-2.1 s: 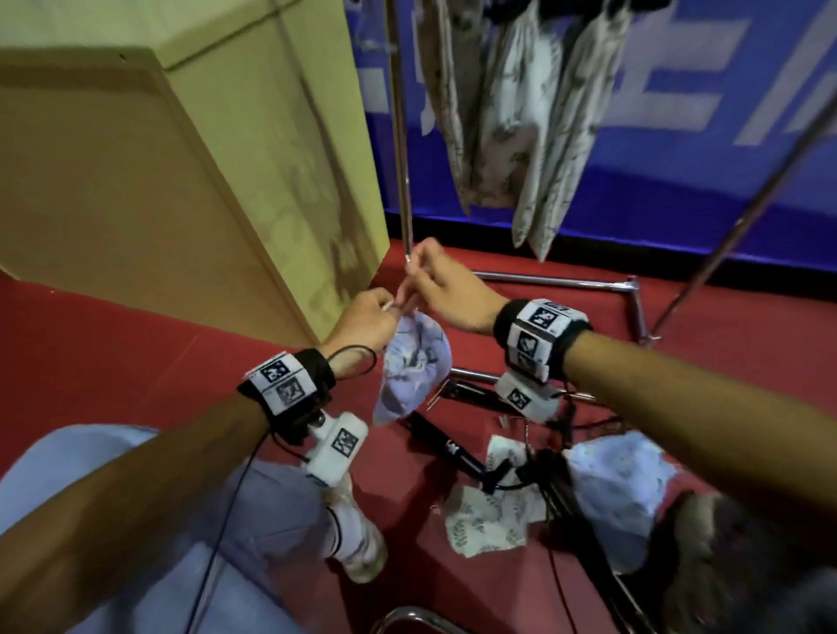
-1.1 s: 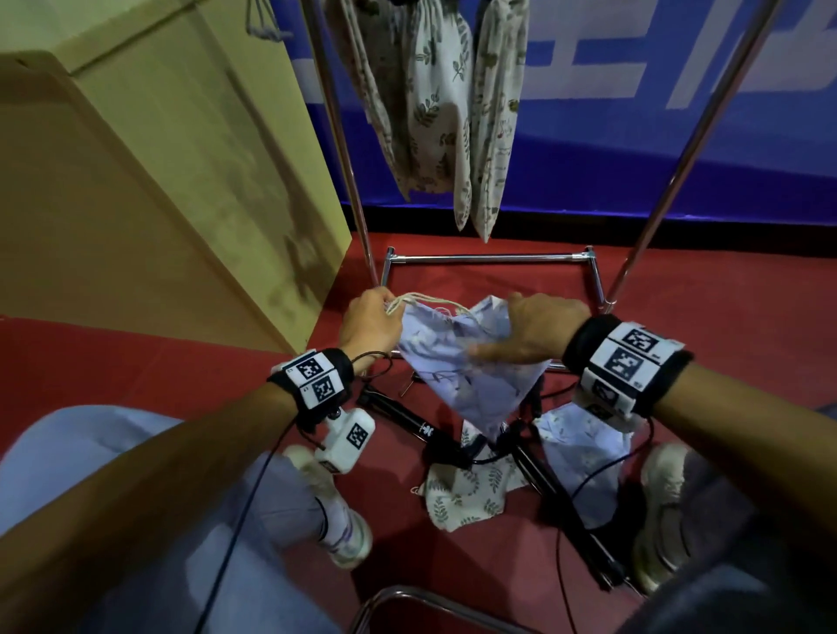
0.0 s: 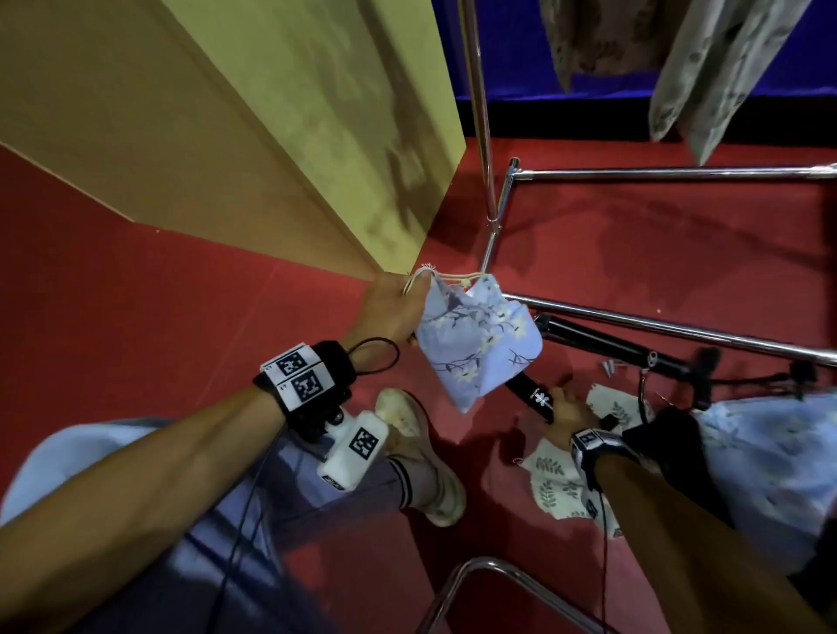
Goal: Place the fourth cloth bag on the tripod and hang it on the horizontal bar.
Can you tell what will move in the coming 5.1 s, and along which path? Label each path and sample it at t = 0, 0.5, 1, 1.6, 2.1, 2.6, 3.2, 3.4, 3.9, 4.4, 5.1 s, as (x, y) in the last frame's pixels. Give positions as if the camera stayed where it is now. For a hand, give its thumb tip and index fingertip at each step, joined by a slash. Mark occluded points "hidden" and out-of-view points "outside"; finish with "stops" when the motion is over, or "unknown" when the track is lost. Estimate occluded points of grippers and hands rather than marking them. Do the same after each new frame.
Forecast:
light blue floral drawstring bag: (473, 340) (457, 345) (473, 344) (660, 331) (628, 309) (612, 362) (568, 440) (590, 354) (603, 367) (604, 497) (732, 307)
black T-handled pump (tripod): (534, 395) (533, 387) (575, 277) outside outside outside (765, 383) (820, 393) (804, 460) outside hidden
left hand: (426, 269)/(409, 308) (427, 272)/(410, 315) (436, 243)/(422, 298) (543, 178)/(541, 176) (574, 104)/(607, 179) (580, 174)/(551, 259) (630, 133)/(691, 153) (644, 102)/(734, 135) (708, 124)/(787, 174) outside (578, 272)/(544, 294)
right hand: (536, 421)/(550, 394) (546, 414)/(547, 405) (579, 337)/(576, 310) outside outside outside (610, 431)/(605, 429) (685, 425)/(646, 413) (646, 419)/(634, 453) (664, 349)/(657, 391) outside

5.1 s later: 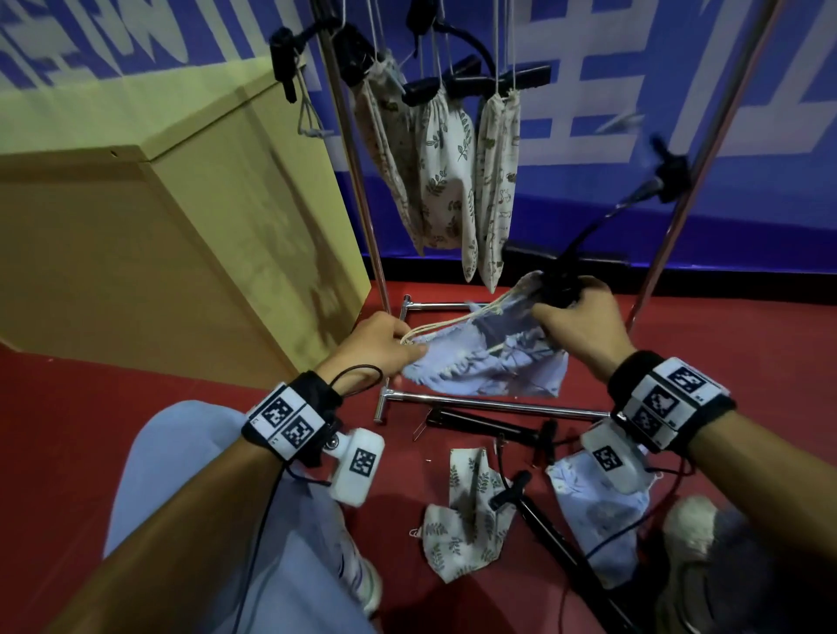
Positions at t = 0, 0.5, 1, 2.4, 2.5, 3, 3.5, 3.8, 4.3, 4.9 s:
light blue floral drawstring bag: (490, 353) (505, 388) (499, 412) (493, 439) (490, 439) (475, 429) (482, 429) (458, 447) (436, 436) (443, 410)
black T-handled pump (tripod): (560, 288) (548, 301) (534, 320) (520, 328) (517, 328) (520, 330) (497, 324) (466, 327) (464, 317) (452, 325)
left hand: (424, 343)/(410, 357) (417, 300)/(426, 326) (406, 311)/(413, 316) (474, 403)/(475, 406) (474, 405)/(473, 405) (472, 385)/(472, 387) (466, 370)/(468, 379) (474, 355)/(482, 358) (457, 322)/(476, 346) (408, 300)/(422, 319)
right hand: (537, 311)/(537, 308) (546, 333)/(524, 318) (534, 350)/(511, 337) (525, 360)/(494, 338) (523, 360)/(501, 333) (494, 356)/(518, 340) (490, 350)/(517, 363) (469, 349)/(489, 361) (472, 363)/(477, 354) (493, 308)/(460, 329)

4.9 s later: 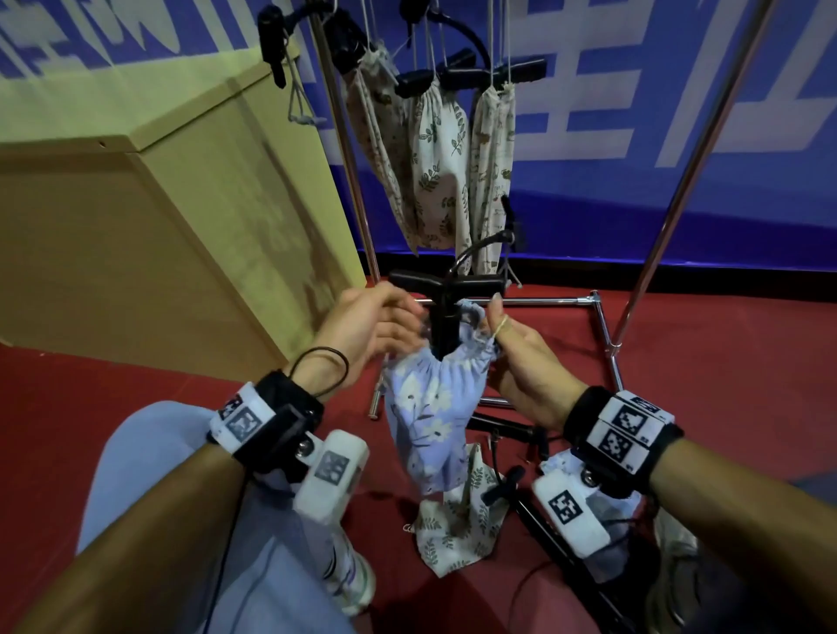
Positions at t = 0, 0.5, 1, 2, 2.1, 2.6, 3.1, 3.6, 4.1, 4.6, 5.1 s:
light blue floral drawstring bag: (435, 405) (489, 394) (493, 415) (508, 424) (509, 424) (509, 419) (503, 431) (459, 374) (470, 355) (475, 377) (489, 383)
black T-handled pump (tripod): (445, 320) (424, 341) (422, 346) (429, 382) (430, 382) (429, 382) (424, 390) (402, 302) (411, 319) (419, 315) (416, 333)
left hand: (400, 294)/(415, 314) (420, 373)/(430, 376) (403, 348)/(419, 361) (428, 400)/(432, 399) (429, 401)/(433, 400) (424, 401)/(434, 403) (427, 410)/(426, 413) (373, 322)/(383, 314) (374, 308)/(379, 311) (379, 311)/(376, 315) (381, 347)/(383, 341)
right hand: (485, 303)/(453, 324) (502, 281)/(475, 331) (496, 286)/(496, 333) (489, 305)/(477, 342) (489, 304)/(478, 342) (489, 301)/(478, 338) (484, 322)/(474, 347) (524, 270)/(535, 300) (537, 268)/(538, 292) (545, 268)/(538, 293) (522, 275)/(518, 305)

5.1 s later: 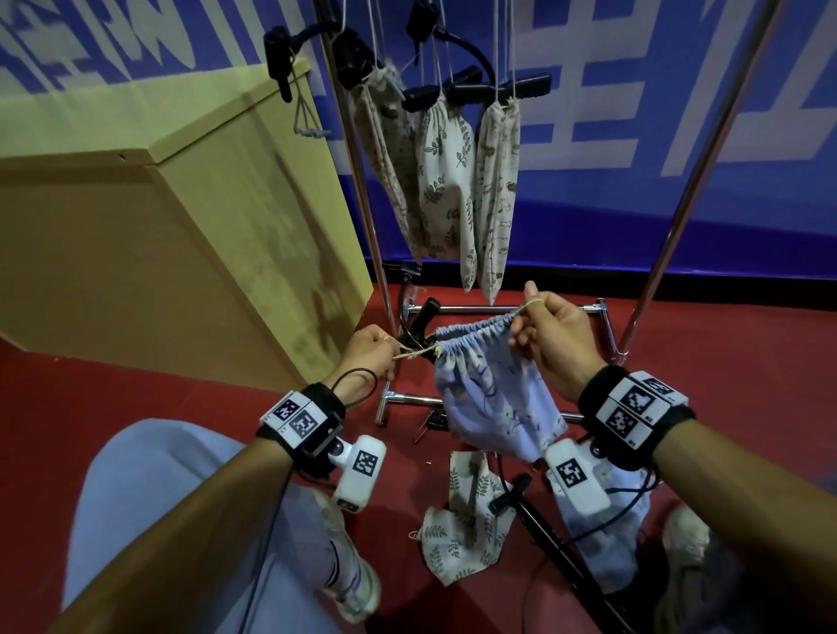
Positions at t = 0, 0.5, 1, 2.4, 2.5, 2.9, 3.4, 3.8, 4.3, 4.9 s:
light blue floral drawstring bag: (494, 390) (489, 402) (506, 405) (524, 395) (522, 394) (468, 386) (470, 376) stops
black T-handled pump (tripod): (422, 340) (419, 352) (433, 374) (465, 419) (461, 419) (403, 338) (409, 321) (413, 321) (416, 338) (443, 322)
left hand: (388, 353)/(390, 348) (384, 349)/(390, 337) (404, 363)/(400, 366) (443, 410)/(449, 411) (440, 394)/(439, 395) (374, 313)/(362, 310) (372, 285)/(382, 335) (381, 310)/(386, 306) (369, 329)/(352, 325) (331, 270)/(336, 279)
right hand: (527, 283)/(523, 312) (515, 293)/(512, 322) (521, 292)/(520, 320) (533, 278)/(536, 311) (532, 277)/(538, 311) (524, 276)/(526, 309) (528, 273)/(521, 303) (530, 271)/(522, 300) (557, 261)/(548, 293) (575, 240)/(571, 249)

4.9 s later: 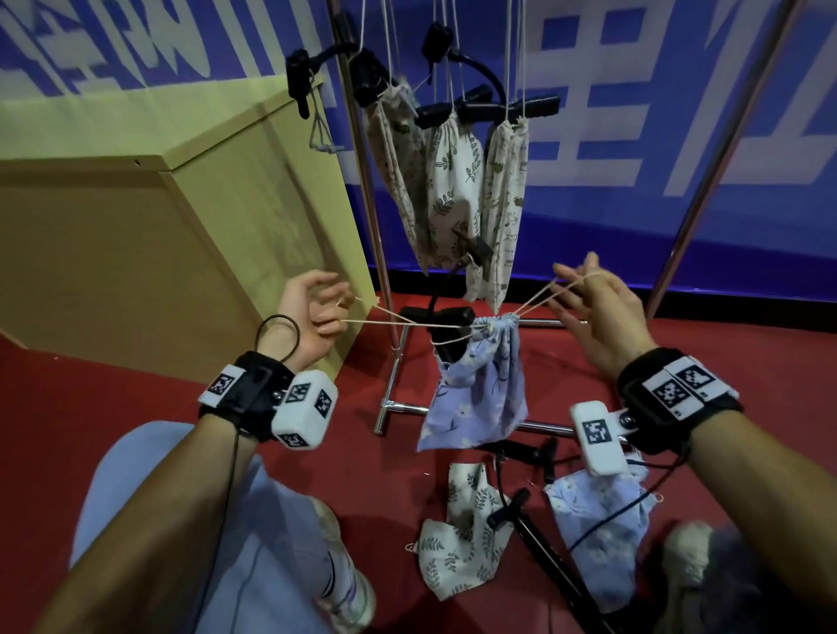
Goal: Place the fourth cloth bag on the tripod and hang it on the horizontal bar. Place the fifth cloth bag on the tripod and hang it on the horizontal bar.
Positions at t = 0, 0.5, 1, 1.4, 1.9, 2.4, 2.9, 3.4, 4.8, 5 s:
light blue floral drawstring bag: (480, 392) (489, 436) (460, 449) (493, 455) (523, 445) (603, 223) (601, 182) (577, 167) (583, 235) (583, 235)
black T-handled pump (tripod): (449, 335) (440, 358) (442, 344) (510, 353) (558, 313) (521, 97) (538, 80) (524, 115) hidden hidden
white leaf-print drawstring bag: (460, 539) (460, 539) (460, 539) (460, 539) (460, 539) (460, 539) (460, 539) (460, 539) (460, 539) (460, 493)
left hand: (339, 280)/(344, 289) (434, 272)/(468, 229) (475, 287)/(478, 239) (493, 290)/(490, 282) (556, 233)/(540, 259) outside outside outside (432, 520)/(428, 516) (462, 470)/(451, 471)
right hand: (581, 257)/(577, 266) (468, 285)/(473, 265) (474, 287)/(465, 284) (503, 294)/(483, 283) (578, 236)/(574, 237) outside outside outside (482, 391)/(482, 395) (483, 415)/(499, 423)

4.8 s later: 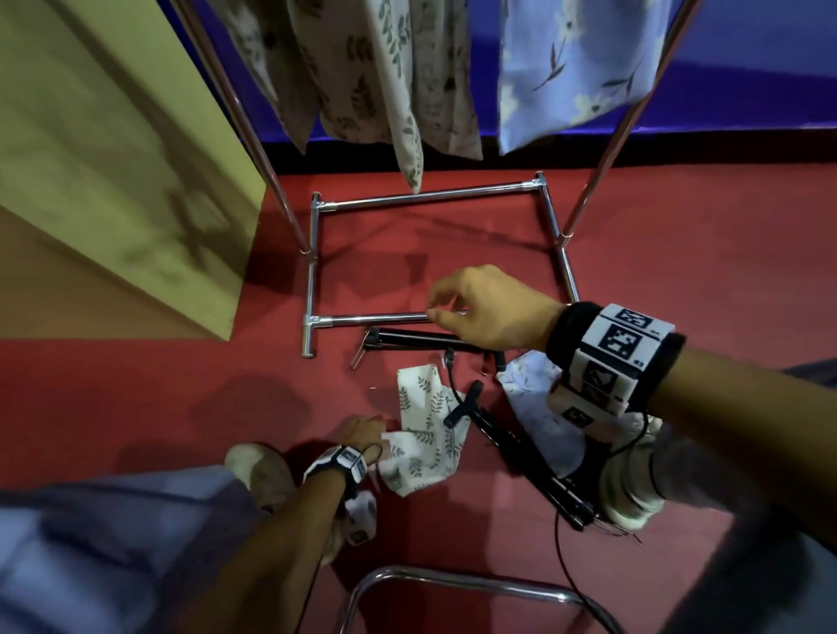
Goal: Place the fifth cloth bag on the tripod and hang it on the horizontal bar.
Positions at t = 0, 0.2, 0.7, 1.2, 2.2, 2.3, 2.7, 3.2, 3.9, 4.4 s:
white leaf-print drawstring bag: (424, 438) (414, 410) (401, 354) (416, 351) (317, 308) (288, 327) (314, 340) (325, 328) (353, 333) (406, 312)
left hand: (388, 441)/(382, 436) (414, 394)/(402, 401) (404, 277)/(372, 321) (413, 264)/(388, 326) (240, 264)/(253, 278) (227, 278)/(238, 302) (238, 268)/(235, 298) (258, 267)/(262, 287) (305, 261)/(267, 302) (364, 263)/(337, 294)
right hand: (430, 313)/(429, 316) (436, 345)/(456, 350) (415, 343)/(436, 351) (468, 284)/(478, 287) (420, 351)/(443, 365) (423, 367)/(434, 363) (377, 408)/(377, 394) (365, 393)/(363, 382) (351, 272)/(348, 274) (458, 323)/(423, 288)

